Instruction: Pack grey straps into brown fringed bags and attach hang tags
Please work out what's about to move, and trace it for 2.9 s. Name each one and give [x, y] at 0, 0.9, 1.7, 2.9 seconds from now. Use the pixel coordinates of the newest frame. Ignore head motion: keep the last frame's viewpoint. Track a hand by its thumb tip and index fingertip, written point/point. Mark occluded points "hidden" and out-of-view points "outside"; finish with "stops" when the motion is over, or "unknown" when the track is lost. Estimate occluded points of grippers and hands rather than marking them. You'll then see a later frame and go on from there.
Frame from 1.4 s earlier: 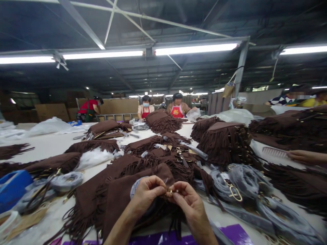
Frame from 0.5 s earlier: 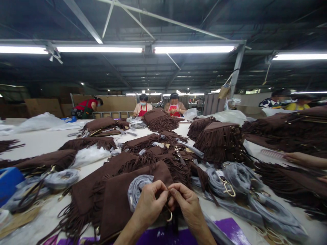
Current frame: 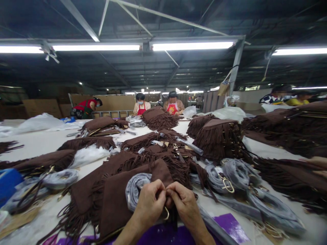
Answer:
brown fringed bag: [128, 196] [140, 189] [140, 192] [138, 197]
coiled grey strap in plastic wrap: [138, 190] [140, 191] outside [157, 224]
left hand: [163, 192]/[164, 199] [128, 214]/[148, 188] [120, 225]/[130, 215] [122, 205]/[120, 215]
right hand: [168, 189]/[167, 197] [166, 220]/[161, 221] [183, 235]/outside [164, 206]/[166, 213]

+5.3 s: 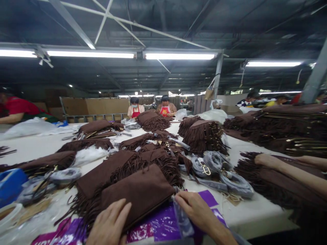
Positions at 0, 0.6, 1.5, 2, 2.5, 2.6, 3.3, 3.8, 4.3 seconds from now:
brown fringed bag: [137, 194] [144, 178] [137, 197] [137, 197] [137, 197] [137, 197] [137, 197] [125, 207] [125, 206]
kraft paper hang tag with string: hidden hidden [226, 197] [215, 206] [225, 211] [220, 209] [228, 195] [217, 178] hidden
left hand: [121, 228]/[136, 202] [124, 181]/[133, 181] unknown
right hand: [177, 194]/[178, 204] [177, 178]/[176, 185] [230, 191]/[226, 195] [229, 211]/[218, 206] [229, 219]/[232, 227] [229, 217]/[233, 226] [211, 161]/[212, 165] [204, 166]/[207, 168] [179, 220]/[179, 223]

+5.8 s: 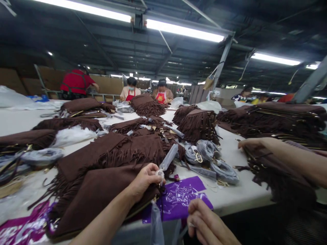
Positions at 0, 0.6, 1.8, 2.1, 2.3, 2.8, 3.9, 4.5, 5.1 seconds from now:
left hand: [163, 180]/[157, 172] [161, 178]/[157, 171] [160, 176]/[154, 171] [160, 177]/[154, 170] [159, 178]/[154, 170] [158, 178]/[154, 170] [149, 183]/[150, 188] [149, 175]/[151, 179] [156, 186]/[156, 194]
right hand: [191, 213]/[187, 220] [169, 181]/[167, 176] [159, 178]/[160, 168] [160, 177]/[160, 168] [161, 177]/[162, 168] [158, 179]/[159, 169] [156, 183]/[155, 169] [158, 185]/[159, 192] [160, 186]/[161, 194]

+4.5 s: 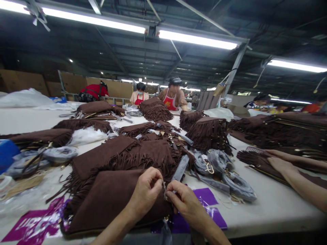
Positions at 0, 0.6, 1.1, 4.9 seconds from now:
brown fringed bag: [117, 199] [120, 200] [121, 200] [134, 146]
left hand: [160, 181]/[161, 185] [166, 193]/[166, 201] [166, 193]/[162, 195] [148, 160]/[149, 151]
right hand: [167, 193]/[168, 200] [170, 194]/[171, 203] [182, 197]/[178, 202] unknown

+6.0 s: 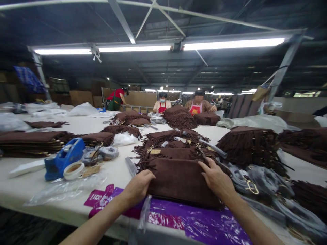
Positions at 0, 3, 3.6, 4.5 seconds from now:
brown fringed bag: [181, 182] [179, 183] [177, 182] [178, 189]
kraft paper hang tag with string: hidden [293, 176] [179, 215] [158, 222]
left hand: [150, 183]/[157, 184] [142, 196]/[148, 194] [137, 195]/[142, 194] [134, 191]/[137, 193]
right hand: [203, 171]/[196, 163] [279, 169]/[284, 175] [164, 189]/[171, 197] [146, 191]/[146, 192]

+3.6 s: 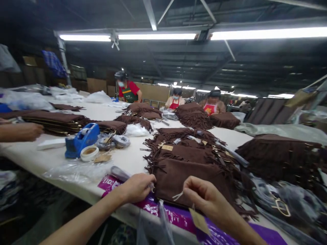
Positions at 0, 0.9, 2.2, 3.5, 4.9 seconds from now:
brown fringed bag: [192, 182] [193, 191] [193, 187] [193, 184] [191, 183]
kraft paper hang tag with string: [199, 220] [171, 219] [167, 212] [164, 193] [162, 192]
left hand: [149, 187]/[154, 188] [146, 183]/[149, 186] [147, 175]/[153, 174] [149, 167]/[155, 171] [147, 167]/[152, 165]
right hand: [183, 189]/[189, 199] [159, 185]/[159, 187] [158, 181]/[155, 183] [157, 171]/[153, 172] [153, 167]/[152, 170]

